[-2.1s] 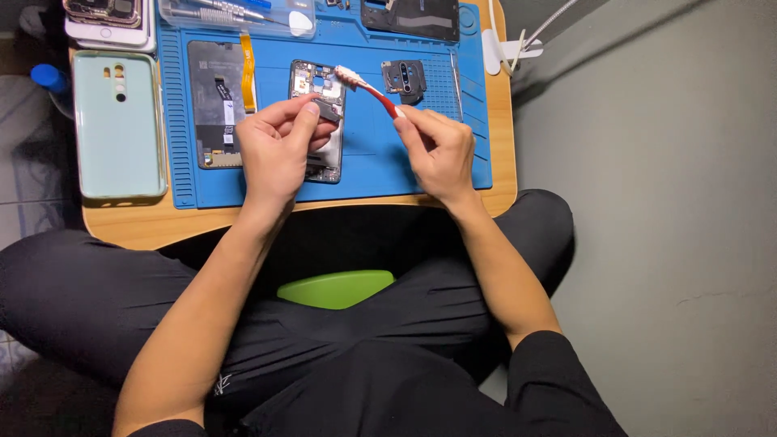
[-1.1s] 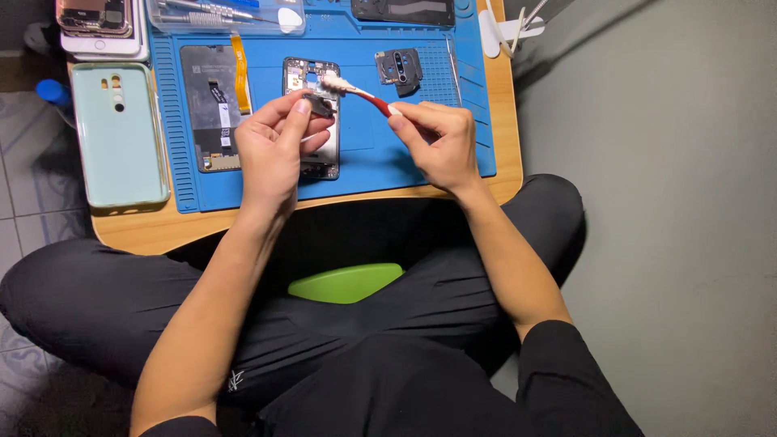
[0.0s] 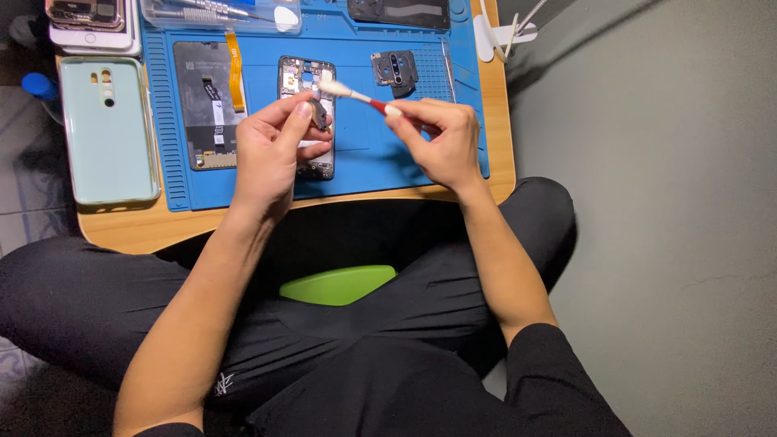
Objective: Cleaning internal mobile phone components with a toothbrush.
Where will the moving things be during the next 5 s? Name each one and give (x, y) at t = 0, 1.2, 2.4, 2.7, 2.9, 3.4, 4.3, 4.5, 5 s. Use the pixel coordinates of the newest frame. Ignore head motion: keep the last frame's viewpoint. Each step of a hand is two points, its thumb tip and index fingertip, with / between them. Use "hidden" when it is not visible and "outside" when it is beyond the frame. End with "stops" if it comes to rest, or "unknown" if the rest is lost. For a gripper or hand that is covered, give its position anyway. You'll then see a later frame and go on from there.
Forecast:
red and white toothbrush: (375, 104) (358, 148) (374, 97) (376, 92) (368, 106) (365, 114) (364, 109) (363, 111) (375, 116)
small dark rectangular phone speaker module: (318, 114) (344, 117) (318, 110) (318, 111) (315, 110) (311, 110) (306, 100) (308, 102) (319, 114)
left hand: (306, 106)/(315, 95) (352, 126)/(345, 105) (318, 112)/(321, 101) (318, 111)/(324, 102) (316, 108)/(318, 98) (316, 114)/(307, 85) (329, 115)/(305, 73) (332, 119)/(308, 75) (336, 135)/(327, 88)
right hand: (389, 112)/(383, 106) (360, 135)/(357, 126) (390, 103)/(393, 104) (397, 103)/(392, 105) (387, 110)/(384, 119) (379, 117)/(381, 121) (378, 119)/(377, 123) (376, 121)/(377, 125) (387, 121)/(389, 124)

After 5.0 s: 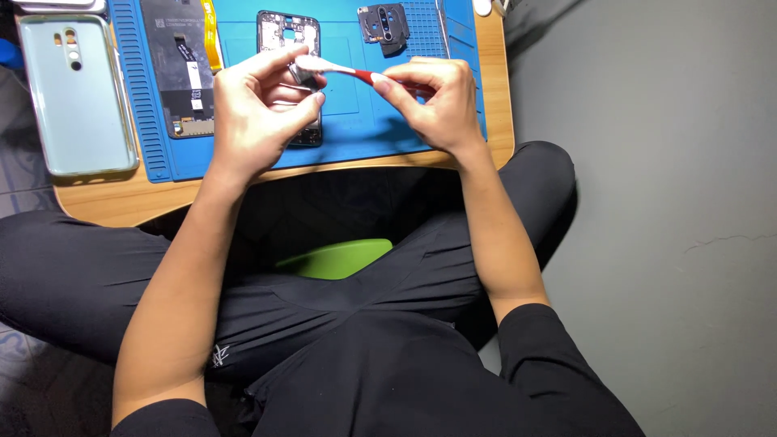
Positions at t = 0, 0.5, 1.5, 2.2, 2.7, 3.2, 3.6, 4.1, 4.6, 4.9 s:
red and white toothbrush: (362, 75) (364, 82) (361, 87) (357, 83) (360, 86) (359, 85) (355, 87) (355, 96) (356, 98) (378, 49)
left hand: (321, 97)/(310, 45) (324, 102)/(315, 51) (325, 108)/(316, 56) (329, 104)/(318, 57) (324, 106)/(317, 54) (327, 108)/(314, 61) (325, 113)/(318, 66) (328, 117)/(321, 67) (328, 113)/(321, 63) (329, 107)/(322, 67)
right hand: (375, 80)/(377, 84) (376, 87)/(379, 89) (373, 91)/(380, 96) (370, 86)/(375, 90) (371, 89)/(376, 93) (374, 85)/(375, 97) (373, 87)/(378, 100) (371, 96)/(375, 103) (372, 97)/(375, 104) (396, 61)/(392, 72)

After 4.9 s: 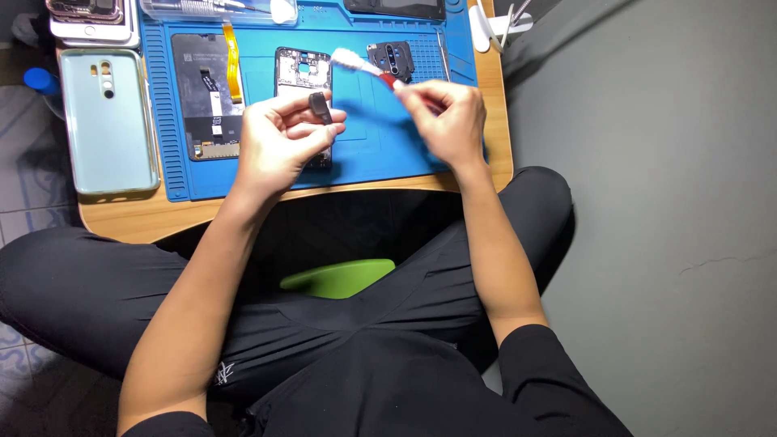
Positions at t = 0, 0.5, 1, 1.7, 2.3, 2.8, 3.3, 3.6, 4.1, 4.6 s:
red and white toothbrush: (385, 78) (369, 89) (395, 71) outside outside outside (345, 50) (336, 72) (330, 93) (329, 100)
small dark rectangular phone speaker module: (319, 107) (348, 133) (389, 110) (380, 99) stops
thin black plastic phone bracket: hidden outside outside outside outside outside (333, 91) (305, 93) (276, 81) (273, 84)
left hand: (338, 132)/(331, 95) (360, 160)/(357, 131) (323, 138)/(318, 109) (315, 131)/(298, 104) (313, 119)/(301, 106) (313, 116)/(308, 101) (328, 107)/(320, 82) (299, 91)/(307, 85) (266, 82)/(280, 86) (266, 81)/(278, 77)
right hand: (401, 89)/(398, 99) (349, 128)/(345, 122) (391, 105)/(392, 105) outside outside outside (349, 102)/(351, 93) (355, 96)/(349, 80) (350, 109)/(342, 96) (350, 115)/(343, 102)

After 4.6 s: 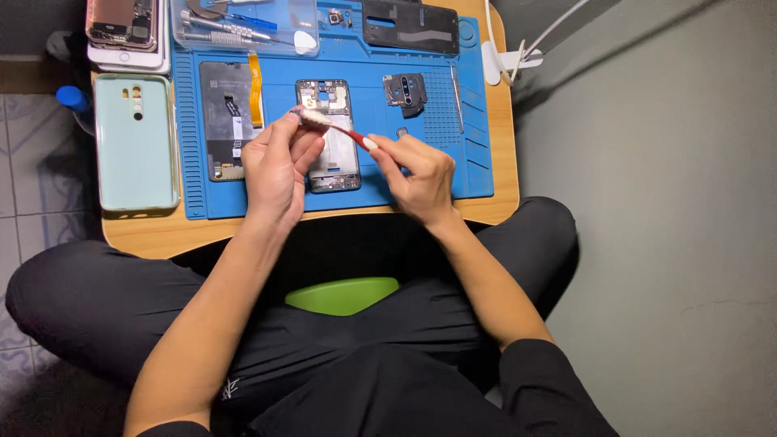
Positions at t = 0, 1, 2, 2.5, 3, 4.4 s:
red and white toothbrush: (354, 136) (359, 130) (365, 136) (370, 125) (442, 75) (437, 116)
thin black plastic phone bracket: (302, 118) (313, 120) (321, 135) (322, 123) (322, 120) (337, 126)
left hand: (295, 115)/(306, 110) (320, 124)/(315, 111) (349, 137)/(349, 133) (324, 126)/(317, 105) (314, 121)/(309, 108) (328, 129)/(329, 120)
right hand: (374, 150)/(367, 138) (378, 144)/(370, 133) (370, 146)/(365, 142) (383, 141)/(381, 132) (452, 111)/(448, 102) (334, 349)/(332, 320)

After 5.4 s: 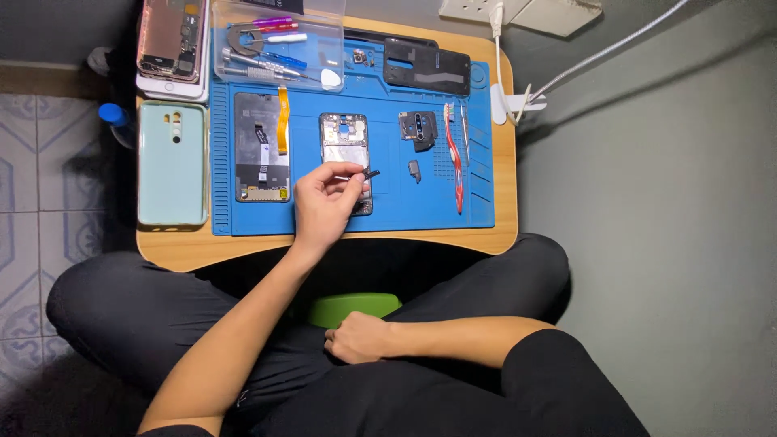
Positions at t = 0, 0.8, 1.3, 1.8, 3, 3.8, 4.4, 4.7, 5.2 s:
red and white toothbrush: (453, 152) (453, 152) (453, 152) (443, 150) (389, 157) (385, 158) (388, 162) (387, 159) (386, 171)
thin black plastic phone bracket: (369, 175) (386, 193) (346, 176) (338, 168) (347, 176) (342, 167) (341, 170) (342, 168) (347, 187)
left hand: (361, 177)/(362, 171) (378, 194)/(380, 181) (343, 180)/(349, 168) (340, 179)/(334, 162) (347, 184)/(351, 167) (345, 177)/(345, 160) (342, 179)/(343, 167) (345, 180)/(339, 160) (345, 186)/(342, 158)
right hand: (334, 347)/(338, 346) (347, 335)/(354, 331) (429, 189)/(433, 197) (443, 169)/(451, 176) (401, 196)/(394, 191) (396, 194)/(393, 187) (400, 195)/(396, 188) (399, 192)/(397, 184) (397, 201)/(395, 193)

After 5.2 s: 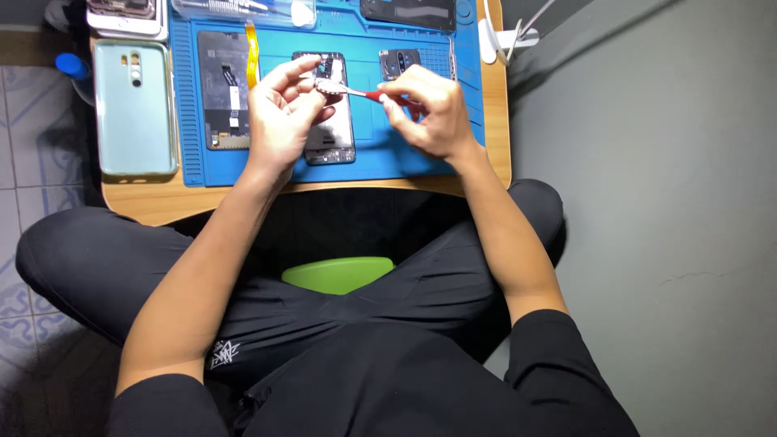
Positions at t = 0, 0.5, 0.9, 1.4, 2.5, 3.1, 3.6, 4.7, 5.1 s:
left hand: (324, 91)/(320, 61) (337, 98)/(322, 61) (347, 102)/(323, 64) (348, 101)/(324, 68) (345, 103)/(324, 63) (343, 102)/(325, 60) stops

